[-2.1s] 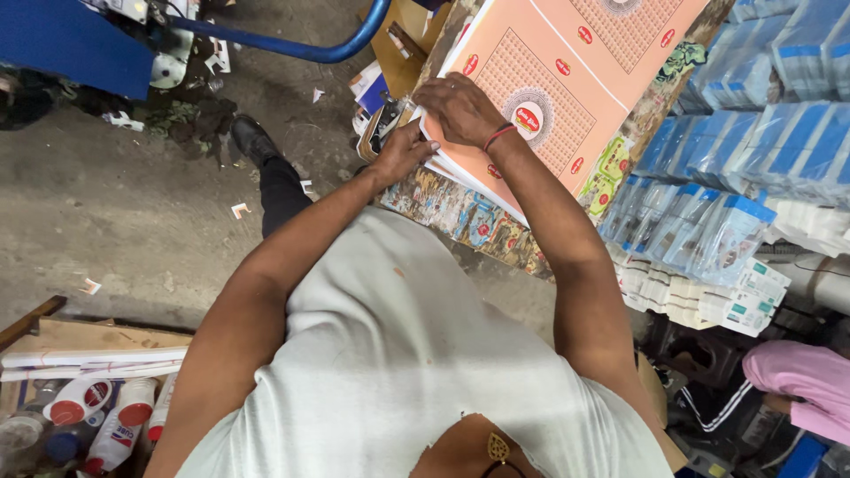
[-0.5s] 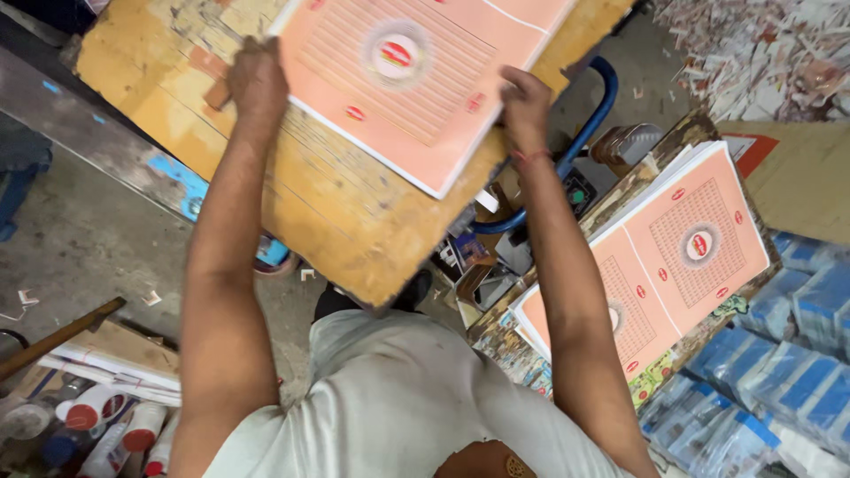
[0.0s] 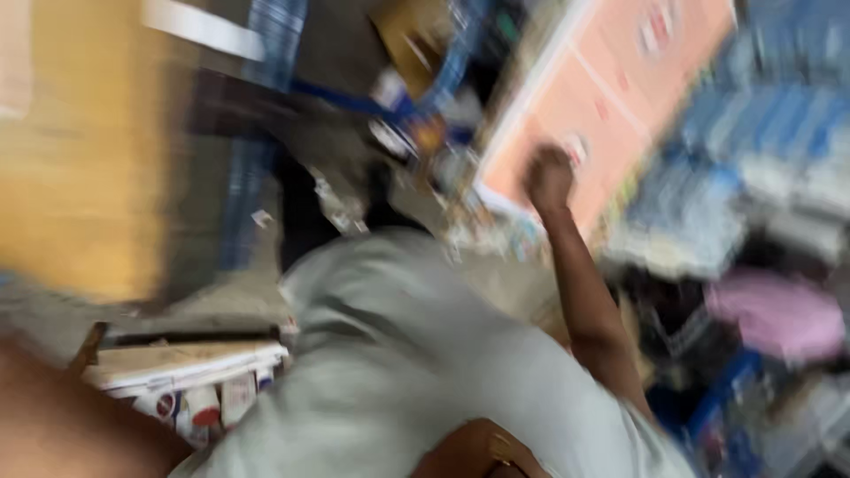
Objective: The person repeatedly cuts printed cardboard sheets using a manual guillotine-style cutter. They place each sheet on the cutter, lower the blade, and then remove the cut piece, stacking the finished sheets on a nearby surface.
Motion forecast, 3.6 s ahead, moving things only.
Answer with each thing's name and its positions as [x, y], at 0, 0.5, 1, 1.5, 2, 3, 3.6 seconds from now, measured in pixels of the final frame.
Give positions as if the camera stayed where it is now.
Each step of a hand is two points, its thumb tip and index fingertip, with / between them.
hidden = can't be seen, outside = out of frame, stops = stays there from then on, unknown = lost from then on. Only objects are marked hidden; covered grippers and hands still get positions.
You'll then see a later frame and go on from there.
peach printed cardboard sheet: [611, 93] [611, 93] [648, 73] [666, 68] outside [606, 81] [622, 67]
right hand: [532, 166]/[533, 159] [508, 157]/[498, 154] [552, 168]/[548, 143] [602, 131]/[622, 113] outside [620, 165]/[612, 156] [605, 151]/[609, 135]

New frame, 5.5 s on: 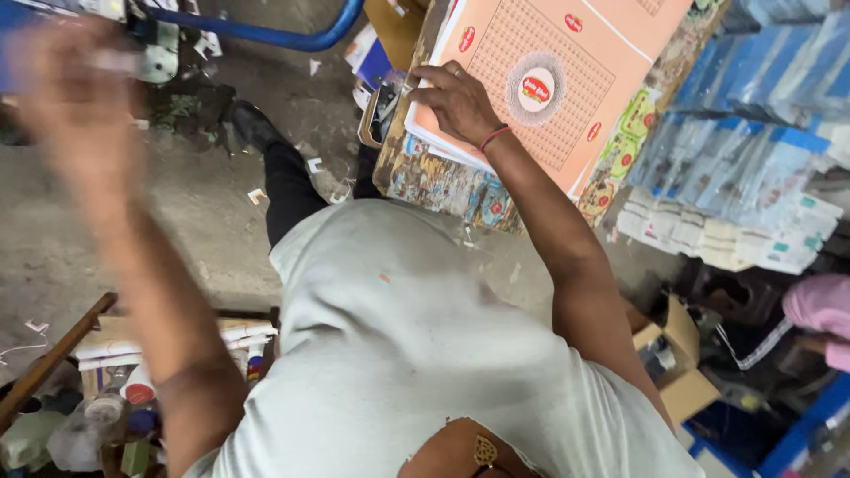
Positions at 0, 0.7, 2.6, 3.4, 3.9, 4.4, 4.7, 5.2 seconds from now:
peach printed cardboard sheet: [584, 29] outside hidden hidden hidden hidden hidden hidden
left hand: [163, 75]/[150, 49] [444, 115]/[429, 75] [42, 8]/outside [260, 130]/[282, 110] [306, 164]/[317, 149] [327, 148]/[331, 130] [404, 117]/[395, 92] [405, 98]/[401, 78]
right hand: [434, 104]/[414, 98] [481, 97]/[476, 65] [418, 84]/[397, 79] [495, 127]/[497, 126] [395, 61]/[365, 53] [385, 79]/[369, 71] [394, 72]/[377, 54] [434, 38]/[411, 15]

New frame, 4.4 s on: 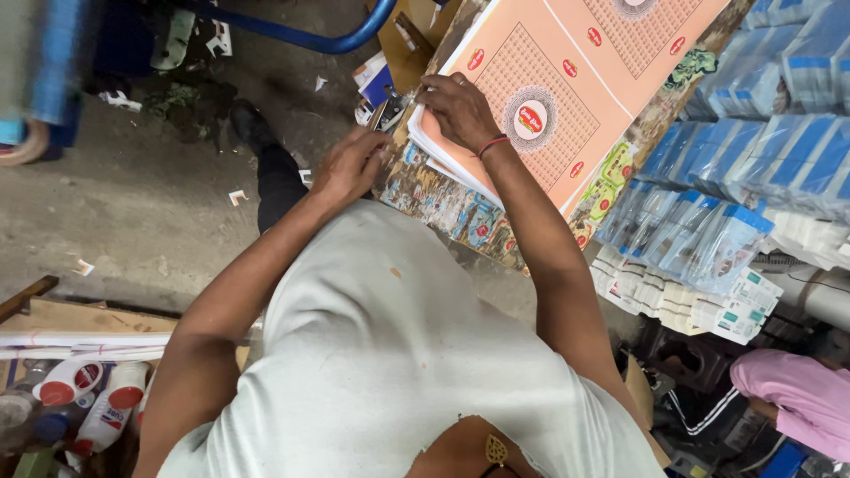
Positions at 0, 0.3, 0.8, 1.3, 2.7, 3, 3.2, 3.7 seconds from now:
peach printed cardboard sheet: [582, 56] [583, 58] [599, 50] [595, 12] hidden hidden hidden hidden
peach printed cardboard sheet: hidden hidden hidden outside outside outside [630, 11] [643, 22]
left hand: [378, 155]/[384, 141] [440, 146]/[436, 124] [442, 131]/[441, 115] [547, 45]/[571, 40] unknown
right hand: [432, 111]/[422, 101] [441, 107]/[431, 90] [483, 88]/[469, 66] [588, 115]/[604, 91] [459, 78]/[444, 51] [456, 90]/[442, 77] [460, 92]/[449, 81] [483, 95]/[466, 75]

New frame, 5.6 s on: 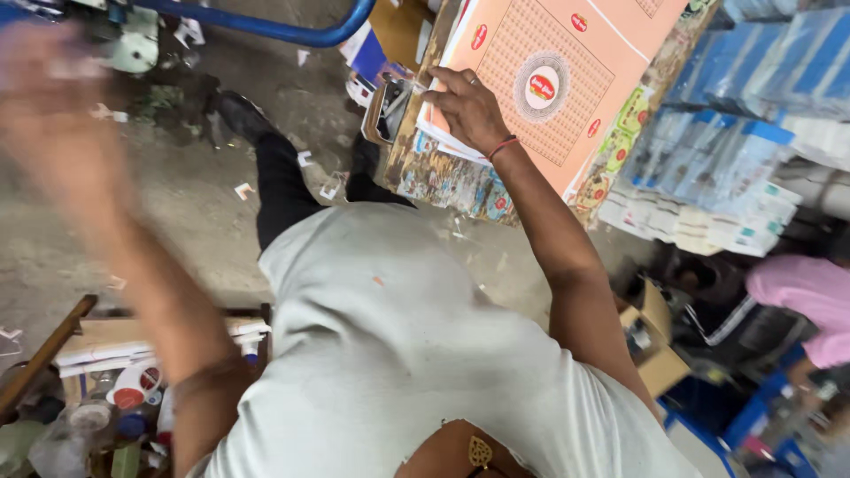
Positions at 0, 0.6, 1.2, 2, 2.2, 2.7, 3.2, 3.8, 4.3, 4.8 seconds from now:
peach printed cardboard sheet: [588, 24] outside outside outside [533, 0] outside outside outside hidden hidden
left hand: [92, 55]/[64, 27] [425, 79]/[407, 42] outside [352, 112]/[375, 76] [366, 111]/[381, 83] [362, 71]/[373, 62] [242, 37]/outside outside unknown
right hand: [437, 104]/[422, 97] [492, 99]/[494, 67] outside [629, 69]/[642, 53] [569, 106]/[570, 93] [554, 78]/[554, 62] outside outside [395, 49]/[392, 40] [427, 88]/[405, 86]

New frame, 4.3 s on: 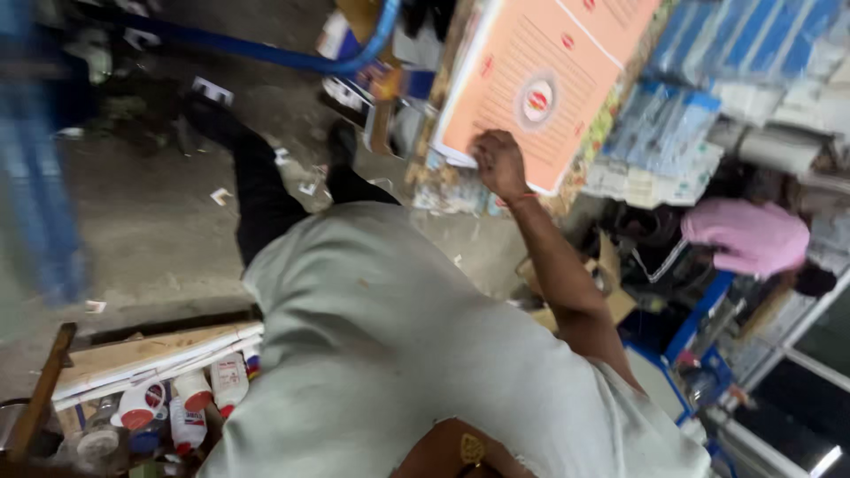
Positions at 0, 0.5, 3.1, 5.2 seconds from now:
right hand: [479, 152]/[478, 146] [503, 184]/[489, 182] [502, 154]/[487, 149] [497, 125]/[482, 106]

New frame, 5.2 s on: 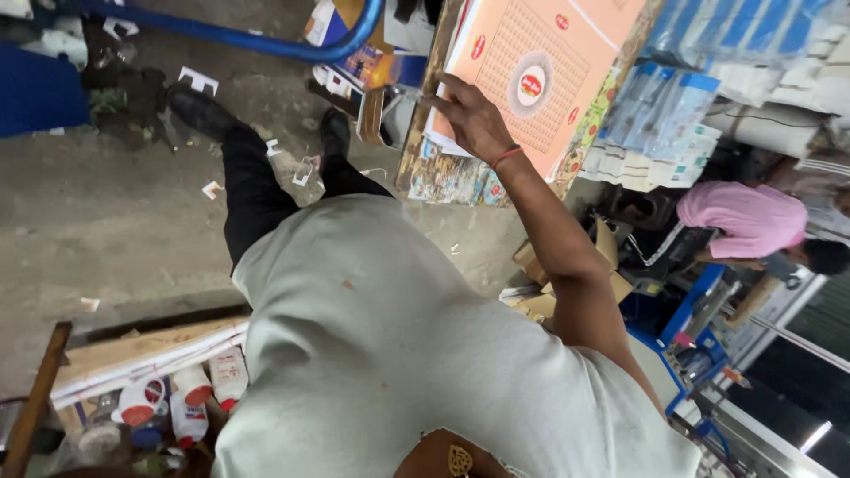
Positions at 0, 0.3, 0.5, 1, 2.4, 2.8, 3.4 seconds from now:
peach printed cardboard sheet: [571, 20] [571, 20] [585, 15] outside hidden hidden hidden
peach printed cardboard sheet: hidden hidden hidden hidden [606, 8] [606, 8] outside
right hand: [455, 115]/[438, 100] [460, 115]/[446, 111] [465, 109]/[456, 103] [608, 105]/[630, 77] [473, 96]/[454, 77] [479, 91]/[465, 84] [607, 100]/[614, 70]

